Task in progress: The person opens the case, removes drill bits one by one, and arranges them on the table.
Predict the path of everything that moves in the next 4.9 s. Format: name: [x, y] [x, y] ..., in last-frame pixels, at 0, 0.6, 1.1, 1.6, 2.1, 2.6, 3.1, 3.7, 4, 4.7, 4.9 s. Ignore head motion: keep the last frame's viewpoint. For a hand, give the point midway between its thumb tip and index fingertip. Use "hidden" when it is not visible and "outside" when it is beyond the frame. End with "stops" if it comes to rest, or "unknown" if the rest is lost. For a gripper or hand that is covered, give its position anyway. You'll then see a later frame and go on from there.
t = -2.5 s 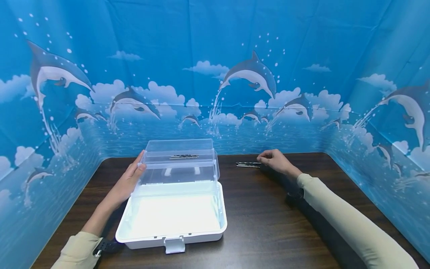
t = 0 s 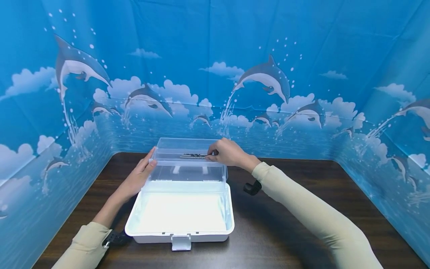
thin silver drill bit: [193, 157] [195, 155] [197, 154] [208, 151] [233, 144] [253, 152] [259, 162] stops
right hand: [201, 159] [202, 157] [204, 154] [215, 150] [239, 146] [260, 154] [264, 163] stops

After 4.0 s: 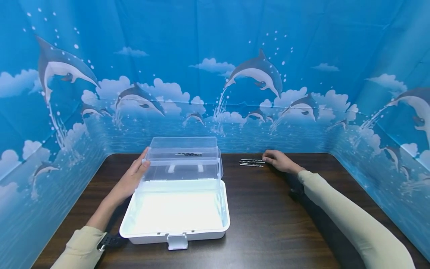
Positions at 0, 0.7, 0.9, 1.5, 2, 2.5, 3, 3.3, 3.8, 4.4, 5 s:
right hand: [258, 160] [258, 160] [258, 160] [246, 147] [228, 142] [202, 150] [194, 155] [196, 155] [198, 155] [198, 153] [200, 151]

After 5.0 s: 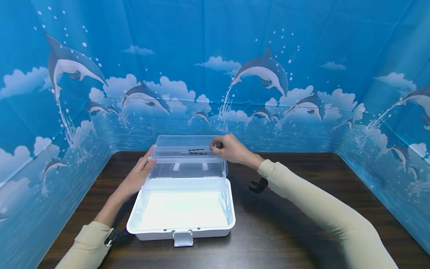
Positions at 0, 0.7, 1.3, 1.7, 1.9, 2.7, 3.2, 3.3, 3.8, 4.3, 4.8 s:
black and silver twist drill bit: [201, 149] [221, 141] [251, 146] [259, 156] [259, 156] stops
right hand: [206, 149] [227, 142] [254, 148] [261, 157] [261, 158] [262, 158] [262, 158] [262, 157] [251, 146] [218, 145] [197, 155]

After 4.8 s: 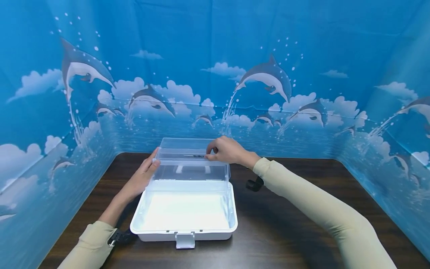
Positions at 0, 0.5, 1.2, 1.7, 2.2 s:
black twist drill bit with silver shank: [197, 155] [197, 156] [202, 153] [230, 144] [252, 153]
right hand: [201, 158] [201, 158] [206, 153] [234, 147] [256, 154]

